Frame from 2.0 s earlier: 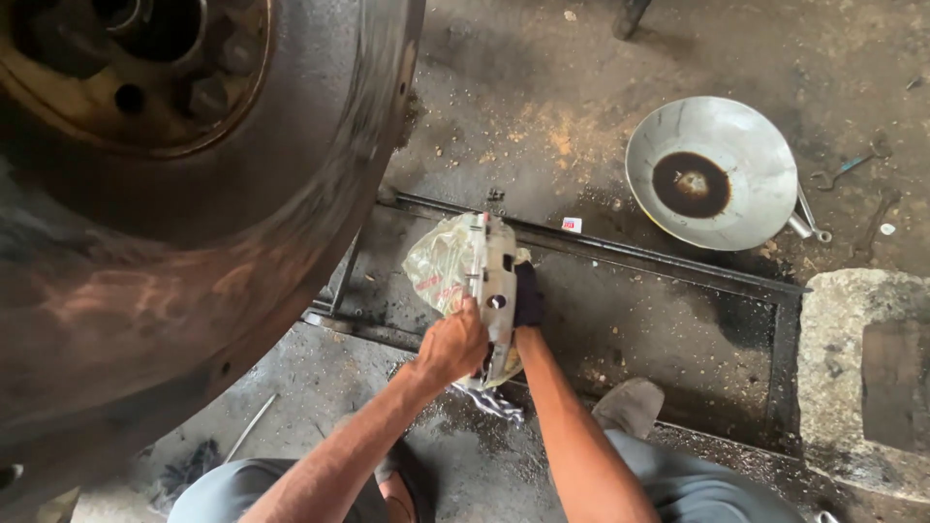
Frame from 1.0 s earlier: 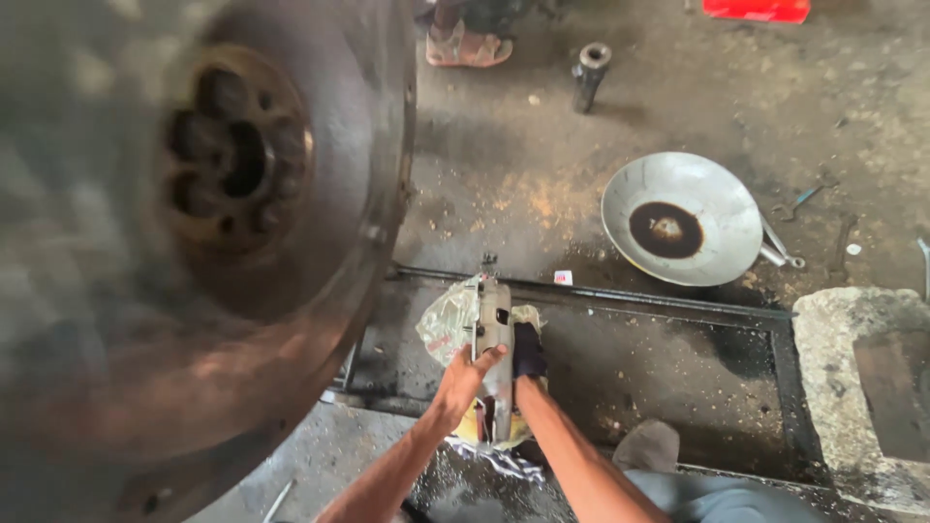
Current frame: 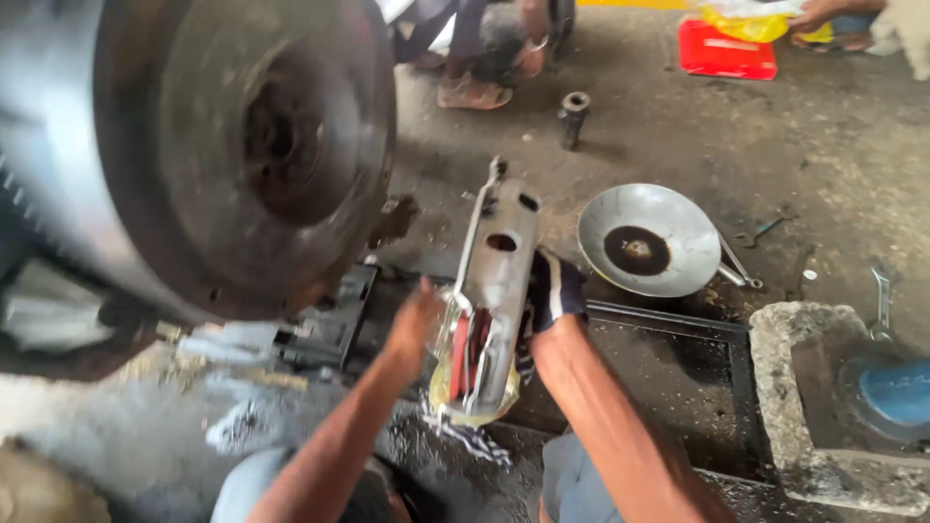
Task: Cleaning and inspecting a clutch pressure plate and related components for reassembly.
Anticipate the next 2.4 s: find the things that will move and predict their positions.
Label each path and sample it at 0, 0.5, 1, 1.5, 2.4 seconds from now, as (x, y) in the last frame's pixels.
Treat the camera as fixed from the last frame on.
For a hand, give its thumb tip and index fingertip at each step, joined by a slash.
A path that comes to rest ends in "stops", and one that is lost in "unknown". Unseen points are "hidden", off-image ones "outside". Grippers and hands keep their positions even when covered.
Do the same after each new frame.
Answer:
metal clutch pressure plate: (491, 298) (480, 301) (466, 238) (484, 272) (471, 328)
navy rag with white stripes: (554, 293) (536, 295) (525, 239) (540, 249) (520, 302)
left hand: (431, 286)/(450, 292) (462, 307)/(480, 326) (418, 243)/(461, 265) (439, 269)/(477, 292) (428, 297)/(459, 291)
right hand: (531, 246)/(514, 253) (514, 239)/(495, 244) (502, 152)/(458, 163) (540, 151)/(499, 160) (549, 254)/(516, 262)

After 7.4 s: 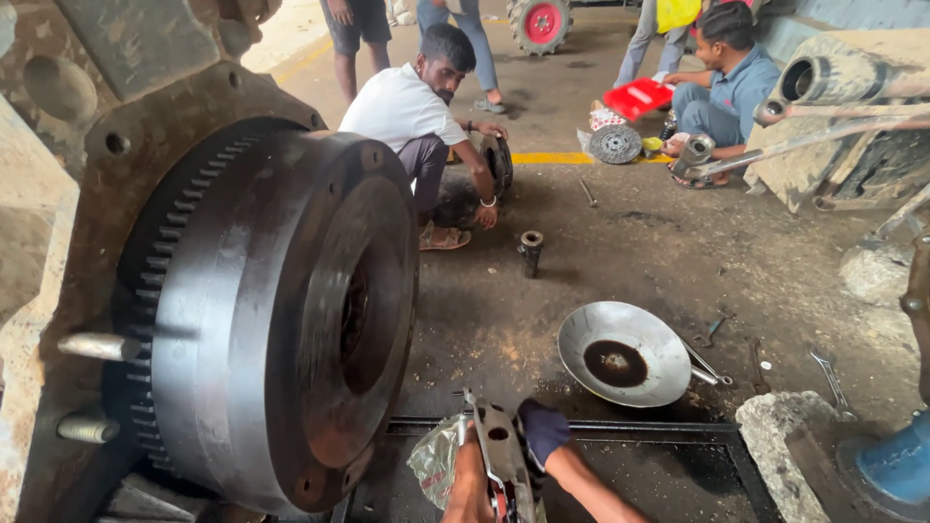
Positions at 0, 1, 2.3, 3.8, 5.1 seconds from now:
metal clutch pressure plate: (504, 465) (511, 506) (506, 494) (507, 520) (499, 505)
navy rag with white stripes: (542, 430) (534, 457) (526, 453) (506, 475) (545, 463)
right hand: (528, 415)/(528, 435) (516, 448)/(506, 431) (509, 444)/(504, 425) (493, 468)/(486, 455) (533, 428)/(534, 456)

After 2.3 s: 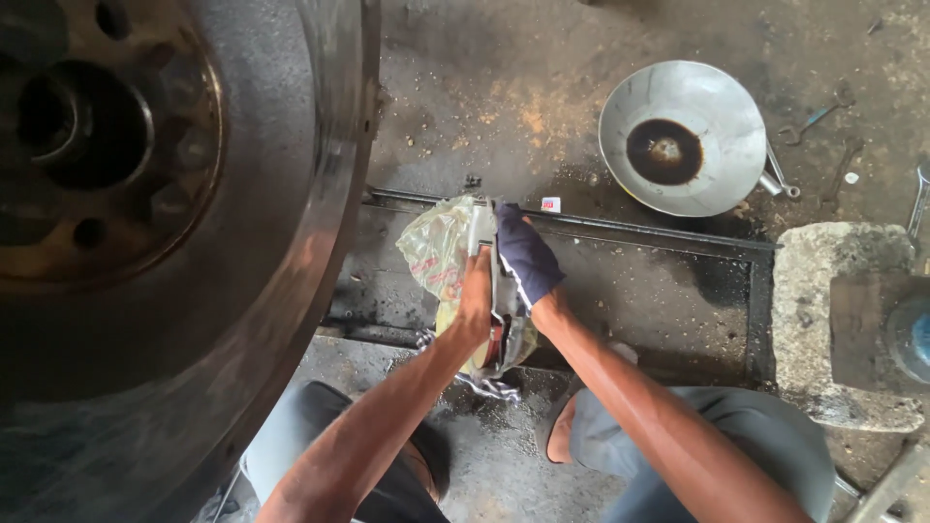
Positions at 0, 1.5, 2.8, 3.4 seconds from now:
navy rag with white stripes: (526, 256) (497, 268) (547, 277) (530, 289)
left hand: (484, 250)/(494, 248) (477, 280)/(470, 280) (471, 272)/(462, 270) (480, 277)/(476, 275)
right hand: (508, 243)/(508, 218) (484, 259)/(478, 243) (544, 236)/(535, 268) (515, 272)/(507, 278)

